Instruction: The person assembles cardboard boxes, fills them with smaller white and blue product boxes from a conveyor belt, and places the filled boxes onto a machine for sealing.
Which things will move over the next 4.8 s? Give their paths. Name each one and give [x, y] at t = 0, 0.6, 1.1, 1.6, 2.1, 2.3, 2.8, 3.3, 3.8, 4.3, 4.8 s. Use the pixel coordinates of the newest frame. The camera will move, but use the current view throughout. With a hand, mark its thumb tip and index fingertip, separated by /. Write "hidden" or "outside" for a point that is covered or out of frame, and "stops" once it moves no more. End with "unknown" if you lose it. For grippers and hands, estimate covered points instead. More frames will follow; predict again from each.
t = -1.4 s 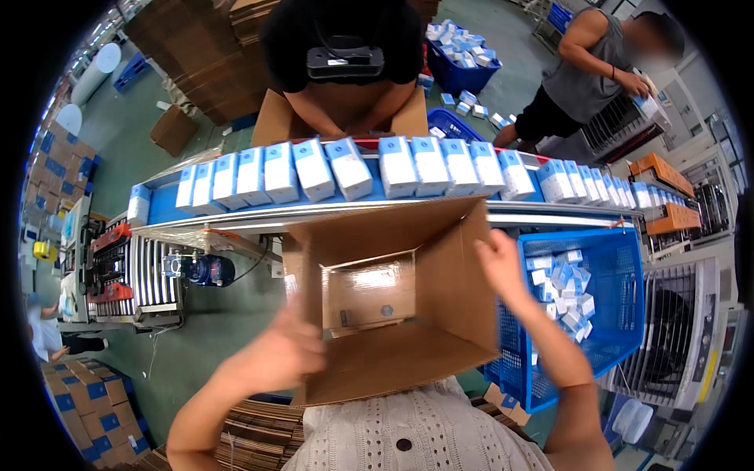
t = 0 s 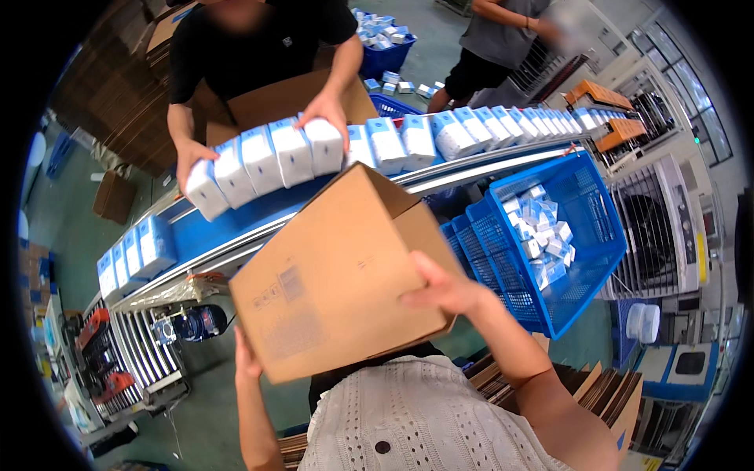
brown cardboard box: [342, 277] [386, 274] [388, 273] [383, 270] [383, 264] [383, 264] [383, 264] [391, 277] [387, 281] [395, 275] [390, 274]
row of white and blue product boxes: [138, 253] [138, 253] [138, 253] [162, 244] [301, 188] [339, 169] [325, 145] [391, 269] [386, 286] [400, 282] [400, 282]
left hand: [234, 326]/[259, 316] [304, 277]/[302, 276] [320, 287]/[315, 298] [126, 255]/[123, 258] [242, 202]/[242, 209] [282, 178]/[262, 183] [261, 177]/[223, 170] [344, 285]/[349, 260] [386, 277]/[398, 264] [375, 277]/[374, 272] [372, 272]/[372, 272]
right hand: [402, 301]/[386, 267] [446, 255]/[451, 241] [444, 245]/[437, 240] [458, 248]/[465, 245] [439, 141]/[449, 146] [391, 141]/[403, 146] [384, 136]/[400, 123] [453, 257]/[450, 254] [453, 263]/[448, 257] [456, 264]/[450, 258] [442, 259]/[447, 256]

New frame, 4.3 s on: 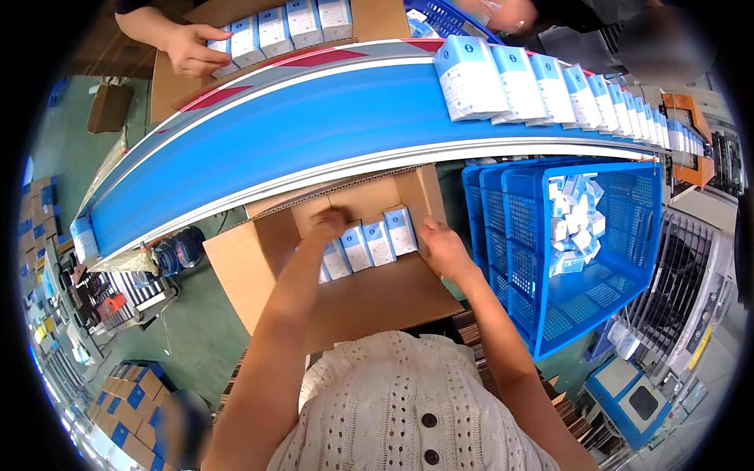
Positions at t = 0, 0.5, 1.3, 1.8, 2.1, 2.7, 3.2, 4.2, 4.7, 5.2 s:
brown cardboard box: [348, 253] [343, 248] [370, 245] stops
row of white and blue product boxes: hidden hidden [584, 93] [527, 85] [381, 88] [379, 183] [374, 238] [368, 256] [368, 249] [361, 207]
left hand: [344, 223]/[347, 214] [332, 229]/[335, 227] [323, 243]/[325, 233] [358, 229]/[365, 219] [318, 88]/[279, 84] [280, 227]/[236, 200] [302, 271]/[261, 244] [307, 276]/[274, 252] [308, 272]/[273, 248] [331, 223]/[294, 214]
right hand: [433, 247]/[426, 239] [419, 232]/[428, 227] [518, 193]/[516, 193] [593, 71]/[590, 78] [468, 73]/[483, 72] [492, 165]/[515, 150] [462, 220]/[479, 188] [443, 249]/[459, 223] [434, 246]/[455, 212] [402, 212]/[422, 196]

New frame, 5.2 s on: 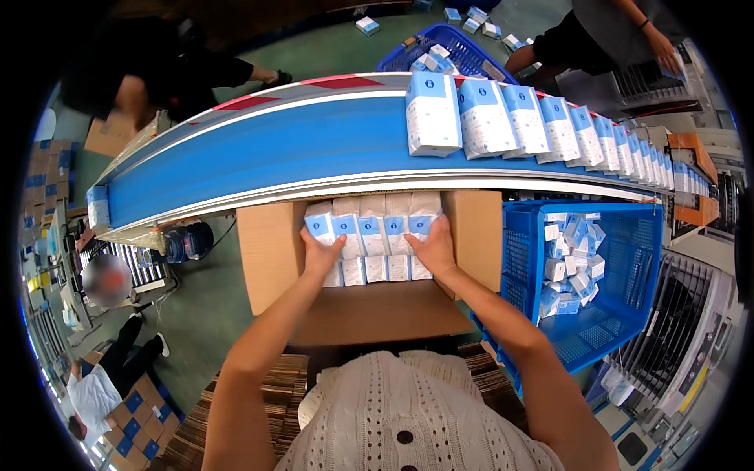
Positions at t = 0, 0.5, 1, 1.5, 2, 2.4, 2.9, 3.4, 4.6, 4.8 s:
row of white and blue product boxes: [518, 121] [518, 121] [518, 121] [359, 117] [377, 271] stops
row of white and blue product boxes: hidden hidden hidden hidden [550, 132] [550, 132] [415, 113] [392, 174] [379, 224] [379, 224]
row of white and blue product boxes: hidden hidden hidden hidden hidden hidden hidden hidden [526, 129] [468, 117]
left hand: [343, 237]/[310, 223] [345, 256]/[337, 252] [335, 245]/[338, 251] [279, 123]/[255, 113] [316, 274]/[310, 255] [334, 260]/[352, 245] [324, 104]/[293, 96] [294, 198]/[231, 161] [372, 211]/[372, 218] [343, 109]/[328, 94]
right hand: [408, 236]/[429, 225] [413, 237]/[413, 233] [462, 204]/[467, 206] [425, 104]/[450, 94] [442, 279]/[447, 274] [413, 280]/[414, 270] [470, 103]/[486, 100] [475, 180]/[509, 150] [595, 135]/[598, 146] [531, 104]/[543, 109]

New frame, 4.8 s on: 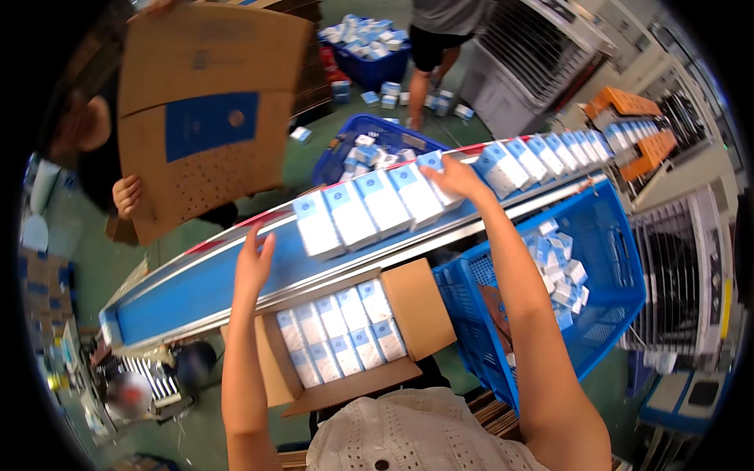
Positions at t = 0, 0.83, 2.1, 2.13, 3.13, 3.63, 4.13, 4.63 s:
brown cardboard box: [342, 339] [342, 339] [342, 339] [342, 339] [342, 339] [342, 339] [347, 337] [358, 333]
row of white and blue product boxes: [379, 204] [293, 232] [351, 360] [351, 360] [351, 360] [351, 360] [351, 360] hidden
row of white and blue product boxes: hidden hidden [430, 188] [430, 188] [313, 277] [335, 316] [345, 307] hidden
left hand: [272, 236]/[262, 226] [252, 242]/[227, 243] [357, 337]/[349, 311] [363, 347]/[356, 317] [257, 319]/[212, 297] [301, 338]/[292, 320] [236, 372]/[241, 369] [326, 361]/[296, 348]
right hand: [422, 170]/[442, 165] [323, 214]/[350, 193] [444, 247]/[449, 254] [458, 228]/[463, 235] [386, 277]/[405, 239] [375, 317]/[386, 316] [446, 275]/[453, 282] [400, 241]/[410, 245]

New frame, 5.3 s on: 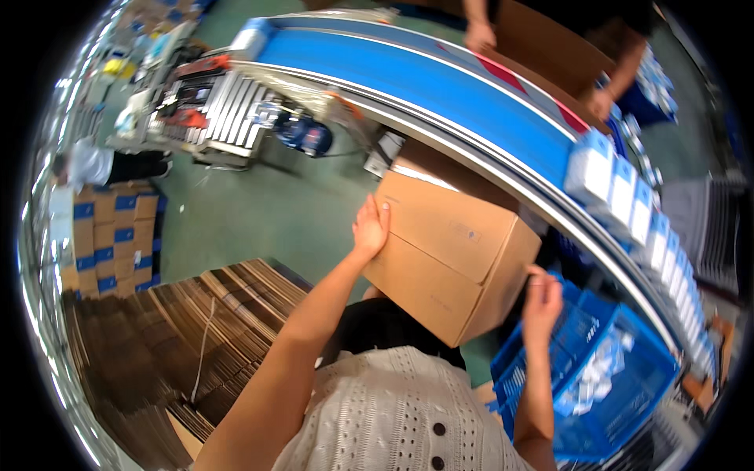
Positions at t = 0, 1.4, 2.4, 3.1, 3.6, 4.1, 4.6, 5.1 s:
brown cardboard box: [450, 253] [215, 96] [195, 81] hidden hidden hidden hidden hidden
left hand: [387, 206]/[368, 197] [197, 79]/[190, 77] [204, 87]/[203, 83] [274, 111]/[281, 109] [314, 166]/[318, 162] [369, 243]/[385, 246] [338, 468]/outside [291, 76]/[312, 58]
right hand: [528, 279]/[536, 272] [255, 110]/[251, 120] [212, 73]/[217, 74] [244, 320]/[247, 323] outside outside [238, 448]/[244, 467] [544, 425]/[569, 444]

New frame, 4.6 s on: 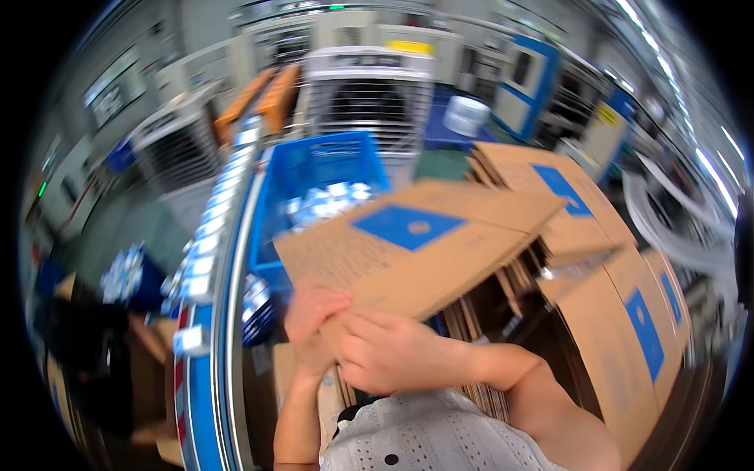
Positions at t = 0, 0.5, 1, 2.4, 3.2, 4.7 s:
brown cardboard box: [412, 241] [235, 316] [233, 318] [293, 298] [281, 250] [279, 211]
left hand: [339, 322]/[329, 302] outside [262, 394]/[232, 378] [305, 332]/[280, 340] [270, 297]/[271, 305] [301, 187]/[295, 186]
right hand: [360, 370]/[364, 357] [275, 262]/[271, 243] [220, 298]/[226, 293] [257, 236]/[259, 240] [307, 283]/[301, 288] [322, 186]/[323, 186]

